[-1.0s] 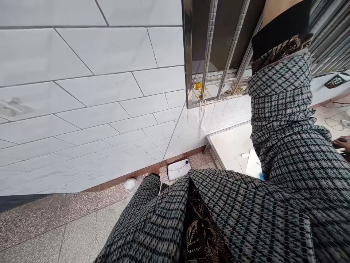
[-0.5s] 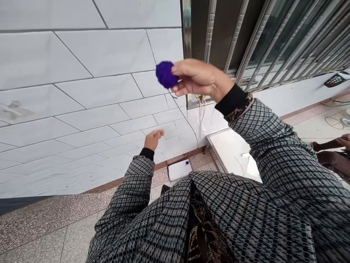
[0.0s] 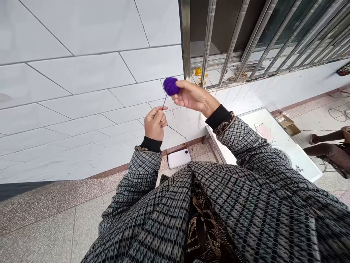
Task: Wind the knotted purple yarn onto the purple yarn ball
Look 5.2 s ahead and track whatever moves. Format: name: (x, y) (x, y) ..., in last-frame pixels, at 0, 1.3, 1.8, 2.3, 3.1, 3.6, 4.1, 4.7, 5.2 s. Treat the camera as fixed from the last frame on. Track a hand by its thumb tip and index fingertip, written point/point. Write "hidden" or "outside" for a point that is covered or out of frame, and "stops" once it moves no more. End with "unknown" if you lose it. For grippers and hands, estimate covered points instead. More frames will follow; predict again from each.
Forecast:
large purple yarn ball: (171, 86) (169, 91) (168, 107) (170, 103) (194, 36) (184, 117) (191, 92) (201, 56) (184, 101)
knotted purple yarn strand: (164, 108) (171, 117) (162, 121) (165, 119) (170, 109) (157, 122) (165, 122) (176, 114) (160, 122)
left hand: (165, 106)/(165, 110) (172, 120)/(172, 125) (161, 99)/(161, 104) (157, 95)/(160, 100) (174, 111)/(173, 114) (155, 103)/(157, 107) (169, 109)/(165, 113) (177, 120)/(173, 124) (164, 111)/(161, 115)
right hand: (165, 83)/(172, 86) (166, 96)/(169, 91) (166, 99)/(166, 89) (173, 100)/(169, 91) (193, 34)/(197, 38) (186, 123)/(184, 114) unknown

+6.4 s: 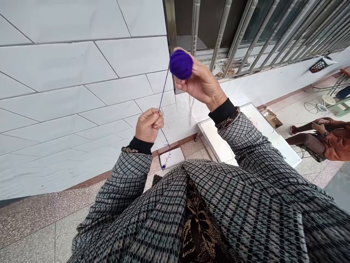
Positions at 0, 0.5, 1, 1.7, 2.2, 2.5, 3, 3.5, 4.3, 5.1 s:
large purple yarn ball: (181, 64) (172, 119) (170, 116) (185, 126) (184, 44) (192, 45) (204, 67) (217, 92) (161, 71) (185, 38)
knotted purple yarn strand: (160, 111) (151, 127) (154, 123) (155, 131) (162, 113) (167, 116) (108, 130) (133, 123) (164, 101) (167, 116)
left hand: (164, 113)/(161, 115) (157, 114)/(154, 118) (159, 109)/(152, 115) (164, 122)/(162, 123) (164, 115)/(164, 119) (163, 130)/(161, 135) (63, 140)/(48, 149) (128, 136)/(121, 142) (168, 102)/(170, 104) (167, 125)/(163, 130)
right hand: (180, 61)/(175, 63) (176, 128)/(171, 115) (165, 118)/(166, 109) (182, 133)/(183, 127) (182, 45)/(180, 52) (191, 49)/(196, 41) unknown

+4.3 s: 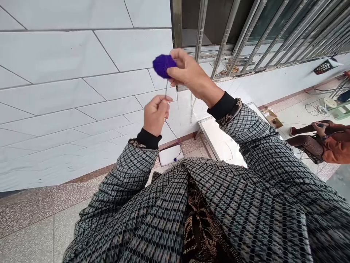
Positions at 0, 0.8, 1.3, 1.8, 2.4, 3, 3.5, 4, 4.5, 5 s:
large purple yarn ball: (164, 66) (190, 32) (186, 110) (177, 104) (190, 83) (185, 81) (185, 60) (185, 128) (183, 128) (197, 55)
knotted purple yarn strand: (166, 99) (169, 114) (158, 128) (156, 128) (163, 122) (177, 126) (176, 118) (162, 128) (166, 132) (176, 123)
left hand: (170, 99)/(172, 102) (169, 123)/(164, 128) (161, 114)/(152, 122) (161, 113)/(153, 119) (165, 115)/(159, 120) (177, 135)/(171, 138) (175, 124)/(171, 128) (165, 115)/(161, 120) (172, 120)/(166, 125) (175, 129)/(171, 133)
right hand: (164, 76)/(166, 65) (191, 33)/(196, 41) (191, 115)/(179, 100) (176, 110)/(167, 93) (188, 87)/(175, 80) (186, 90)/(182, 77) (188, 64)/(186, 56) (187, 132)/(182, 118) (182, 133)/(179, 118) (194, 50)/(193, 54)

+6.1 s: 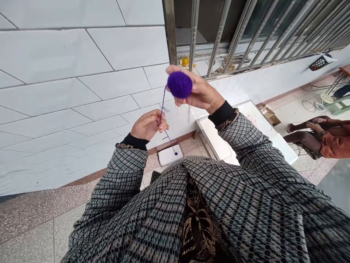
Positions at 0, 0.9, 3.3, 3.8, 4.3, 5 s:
large purple yarn ball: (179, 85) (150, 25) (170, 61) (165, 33) (162, 13) hidden
knotted purple yarn strand: (161, 119) (164, 97) (151, 106) (159, 96) (166, 98) (160, 92)
left hand: (160, 115)/(161, 121) (154, 106)/(155, 99) (147, 81)/(142, 85) (162, 81)/(157, 89) (168, 86)/(163, 94) (161, 93)/(160, 101)
right hand: (182, 86)/(170, 87) (151, 21)/(151, 21) (179, 67)/(157, 50) unknown

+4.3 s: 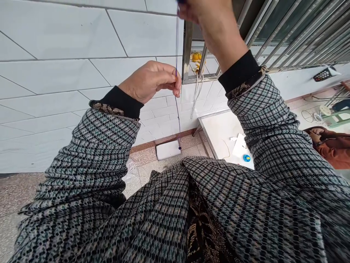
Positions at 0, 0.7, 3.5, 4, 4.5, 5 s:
large purple yarn ball: (182, 2) hidden (173, 80) outside (176, 3) (184, 57)
knotted purple yarn strand: (176, 91) (171, 84) (155, 109) (161, 90) (171, 93) (153, 110)
left hand: (181, 79)/(175, 86) (171, 85)/(170, 93) (169, 82)/(160, 93) (165, 94)/(160, 100) (173, 99)/(171, 103) (158, 91)/(156, 96)
right hand: outside (163, 64)/(161, 53) (180, 82)/(168, 72) outside (180, 21)/(182, 3) (181, 92)/(180, 84)

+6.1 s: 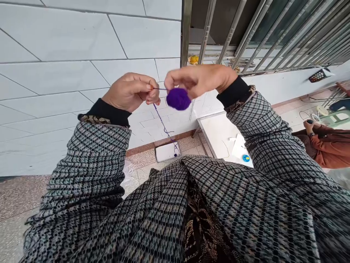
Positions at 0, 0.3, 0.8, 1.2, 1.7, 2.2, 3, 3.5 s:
large purple yarn ball: (188, 16) outside (170, 8) (151, 37) (176, 95) (164, 62) outside hidden
knotted purple yarn strand: (159, 114) (161, 92) (172, 95) (164, 99) (159, 113) (165, 111) (165, 86) (164, 91)
left hand: (159, 87)/(150, 96) (163, 95)/(158, 102) (159, 111)/(160, 109) (161, 62)/(160, 61) (158, 81)/(149, 93) (165, 78)/(155, 94) (161, 109)/(164, 110) (157, 142)/(150, 144)

